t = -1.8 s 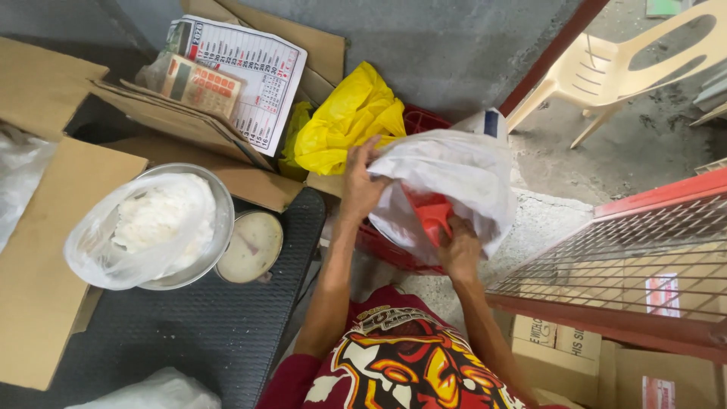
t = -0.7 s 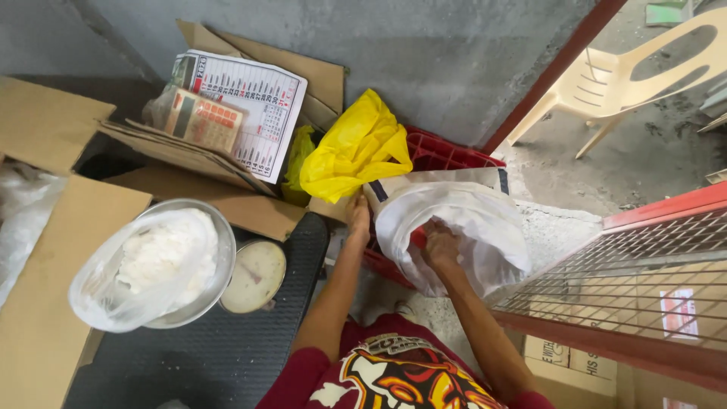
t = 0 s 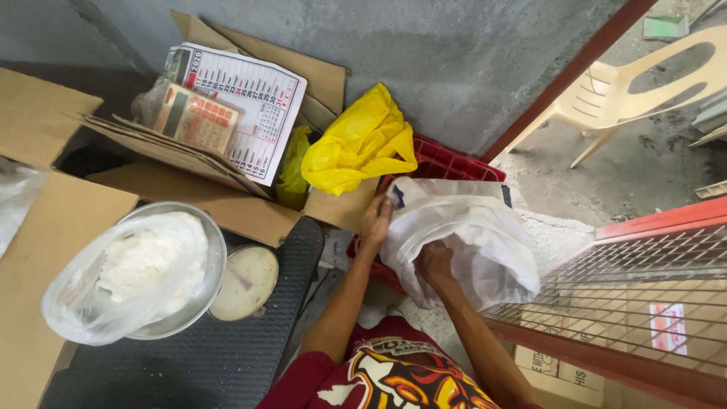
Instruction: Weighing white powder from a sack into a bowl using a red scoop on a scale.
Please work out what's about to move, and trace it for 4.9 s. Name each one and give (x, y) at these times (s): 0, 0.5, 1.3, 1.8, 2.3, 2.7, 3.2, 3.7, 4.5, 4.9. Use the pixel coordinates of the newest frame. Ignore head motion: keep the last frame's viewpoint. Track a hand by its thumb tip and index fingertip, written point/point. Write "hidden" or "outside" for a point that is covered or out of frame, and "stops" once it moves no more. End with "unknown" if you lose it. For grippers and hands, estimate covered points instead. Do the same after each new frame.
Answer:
red plastic scoop: hidden hidden (418, 245) (417, 267) (292, 254) (176, 259) (98, 284) (55, 302) (117, 267) (92, 292)
white sack: (460, 239) (459, 228) (441, 220) (434, 225) (386, 284) stops
clear plastic bag of white powder: (128, 275) (128, 275) (128, 275) (128, 275) (128, 275) (110, 301) (140, 290) stops
left hand: (392, 199)/(387, 192) (436, 233)/(426, 188) (389, 189)/(387, 166) (368, 178)/(377, 169) (287, 248)/(290, 232) (117, 330)/(105, 312) (72, 309)/(74, 304) (60, 310)/(67, 295) (70, 310)/(67, 294) (69, 308)/(69, 290)
right hand: (416, 226)/(420, 218) (414, 234)/(418, 231) (441, 274)/(444, 269) (451, 301)/(450, 288) (341, 268)/(341, 256) (227, 261)/(218, 245) (139, 273)/(112, 275) (107, 314)/(99, 312) (154, 254)/(152, 255) (140, 295)/(135, 294)

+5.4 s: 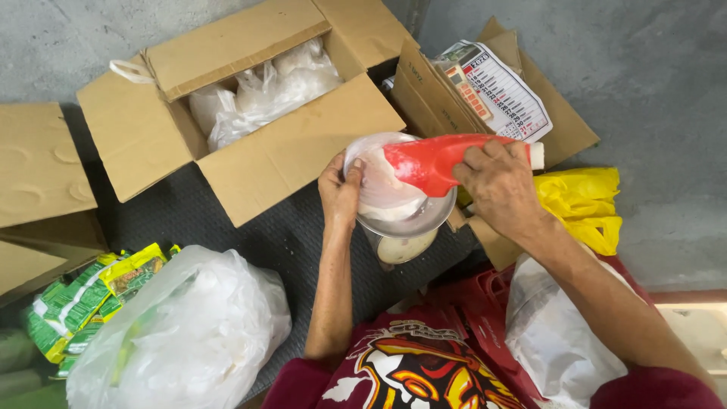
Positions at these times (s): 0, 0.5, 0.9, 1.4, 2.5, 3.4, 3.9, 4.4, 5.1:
red plastic scoop: (434, 162) (444, 163) (430, 151) (436, 144) (433, 154) (451, 153) (455, 159) (494, 184) (610, 393)
white sack: (565, 329) (565, 329) (565, 329) (565, 329) (565, 329) (565, 329) (565, 329) (565, 329) (642, 328)
clear plastic bag of white powder: (384, 182) (408, 179) (405, 175) (406, 177) (400, 181) (397, 175) (395, 176) (409, 168) (413, 172)
left hand: (358, 161)/(354, 147) (409, 181)/(411, 178) (428, 191)/(425, 176) (392, 185)/(386, 182) (379, 194)/(392, 178) (374, 172)/(364, 155) (378, 179)/(356, 147) (430, 196)/(425, 174) (592, 290)/(622, 259)
right hand: (467, 180)/(460, 175) (482, 172)/(465, 159) (448, 148)/(434, 133) (471, 135)/(454, 125) (473, 143)/(454, 133) (478, 144)/(467, 135) (506, 157)/(479, 144) (531, 216)/(535, 204) outside

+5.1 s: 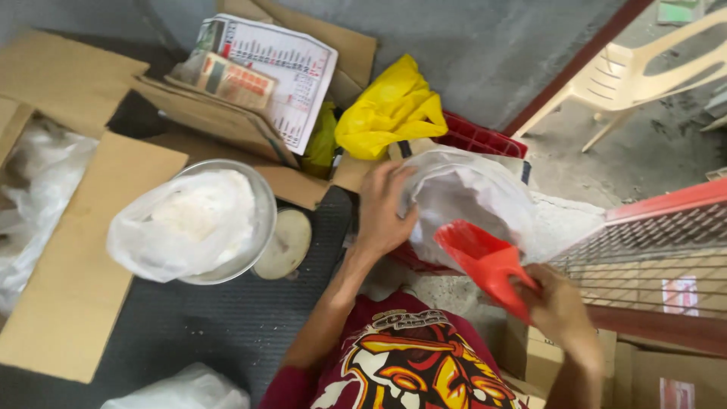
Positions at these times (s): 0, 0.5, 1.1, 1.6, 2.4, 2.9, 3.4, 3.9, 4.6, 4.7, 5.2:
red plastic scoop: (485, 262) (461, 190) (457, 175) (471, 189) (453, 203) (449, 205) (460, 183) (455, 213) (459, 210) stops
white sack: (468, 202) (495, 185) (486, 178) (501, 190) (486, 193) (490, 187) (527, 186) (495, 196) (494, 199) (489, 191) (490, 195)
left hand: (414, 205)/(411, 167) (446, 153)/(462, 130) (424, 141)/(413, 136) (497, 141)/(485, 133) (471, 151)/(463, 141) (482, 162)/(478, 146) (474, 147)/(474, 127) (464, 152)/(459, 141) (516, 235)/(527, 224) (528, 257)/(534, 238) (461, 157)/(458, 144)
right hand: (519, 287)/(517, 278) (469, 217)/(473, 200) (465, 185)/(465, 176) (459, 199)/(459, 197) (459, 218)/(464, 210) (463, 221)/(463, 213) (453, 201)/(468, 182) (459, 232)/(468, 223) (474, 213)/(486, 216) (491, 207)/(501, 219) (464, 225)/(474, 216)

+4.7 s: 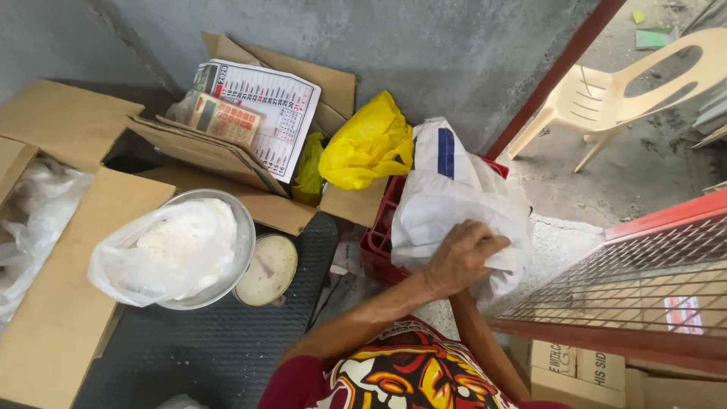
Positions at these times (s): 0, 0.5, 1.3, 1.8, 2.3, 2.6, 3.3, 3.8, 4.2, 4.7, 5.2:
red plastic scoop: (445, 226) (448, 224) (453, 220) (449, 240) (447, 232) (447, 227) (443, 228) (440, 230) (448, 241) (449, 235) (449, 215)
white sack: (457, 204) (456, 208) (470, 215) (466, 222) (467, 217) (464, 216) (468, 216) (458, 201) (463, 210) (465, 210) (469, 205)
left hand: (506, 269)/(510, 250) (435, 175)/(430, 163) (451, 191)/(452, 176) (466, 210)/(463, 194) (482, 234)/(502, 224) (445, 193)/(448, 177) (480, 225)/(486, 207) (439, 157)/(436, 145) (427, 166)/(424, 154) (430, 210)/(393, 181) (416, 199)/(418, 177)
right hand: (469, 221)/(478, 232) (449, 241)/(460, 232) (451, 236)/(463, 226) (453, 248)/(455, 235) (454, 237)/(457, 230) (458, 239)/(458, 242) (451, 225)/(459, 219) (457, 262)/(460, 246) (463, 266)/(467, 250) (448, 254)/(465, 243) (459, 236)/(458, 223)

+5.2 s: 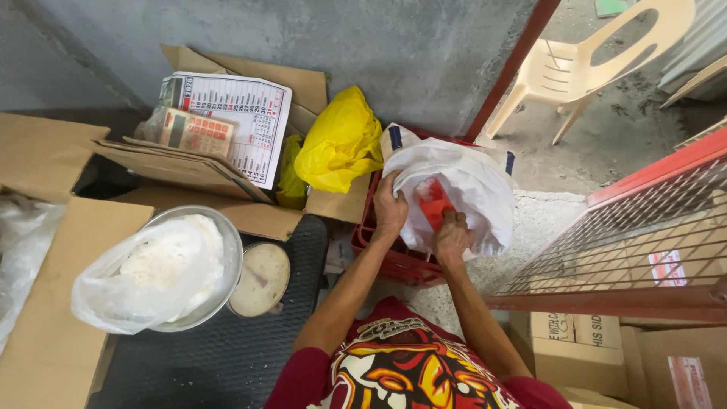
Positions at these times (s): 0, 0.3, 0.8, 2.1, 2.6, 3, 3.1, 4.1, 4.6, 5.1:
red plastic scoop: (434, 204) (443, 201) (444, 206) hidden (430, 207) (434, 251) (427, 254) (159, 289) (87, 317) (126, 277)
white sack: (451, 193) (454, 200) (463, 202) (451, 195) (438, 181) (439, 192) (438, 196) (422, 230) stops
clear plastic bag of white powder: (150, 273) (150, 273) (150, 273) (150, 273) (150, 273) (150, 273) (150, 273) (111, 336) (144, 319) (136, 325)
left hand: (398, 192)/(398, 169) (403, 194)/(405, 173) (421, 193)/(424, 173) (424, 211)/(426, 187) (391, 175)/(389, 155) (397, 187)/(387, 164) (400, 190)/(387, 163) (61, 354)/outside (118, 340)/(124, 330) (127, 354)/(120, 336)
right hand: (445, 224)/(443, 211) (450, 220)/(450, 208) (436, 222)/(436, 212) (426, 221)/(438, 211) (440, 233)/(447, 226) (462, 278)/(460, 270) (459, 279)/(456, 268) (206, 264)/(180, 257) (123, 315)/(131, 313) (137, 233)/(133, 249)

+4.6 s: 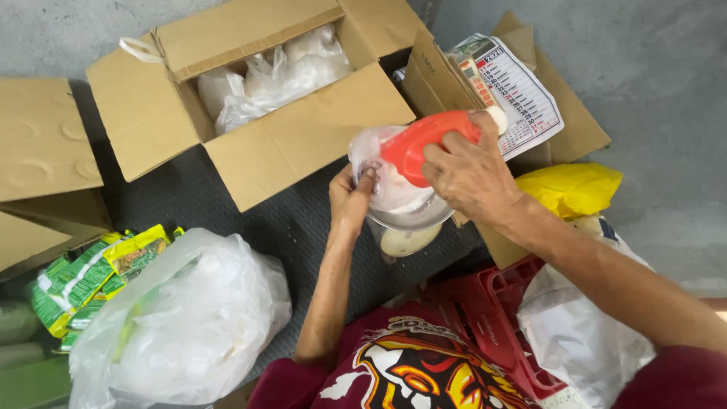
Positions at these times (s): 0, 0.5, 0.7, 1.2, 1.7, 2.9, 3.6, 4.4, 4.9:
red plastic scoop: (423, 145) (447, 142) (441, 136) (426, 127) (431, 134) (469, 141) (496, 208) (560, 369) (560, 323)
white sack: (585, 318) (585, 318) (585, 318) (585, 318) (585, 318) (585, 318) (585, 318) (618, 320) (603, 316)
clear plastic bag of white powder: (386, 173) (401, 174) (403, 170) (405, 172) (407, 173) (412, 163) (399, 159) stops
left hand: (373, 171)/(379, 168) (391, 187)/(399, 172) (409, 196)/(423, 160) (426, 187)/(419, 168) (398, 180)/(394, 169) (389, 181)/(374, 150) (460, 199)/(466, 177) (616, 298)/(628, 251) (609, 289)/(625, 254)
right hand: (442, 165)/(444, 169) (494, 124)/(473, 130) (474, 117)/(457, 125) (455, 108)/(435, 109) (473, 100)/(451, 111) (500, 134)/(494, 137) (525, 252)/(534, 243) outside (559, 351)/(576, 345)

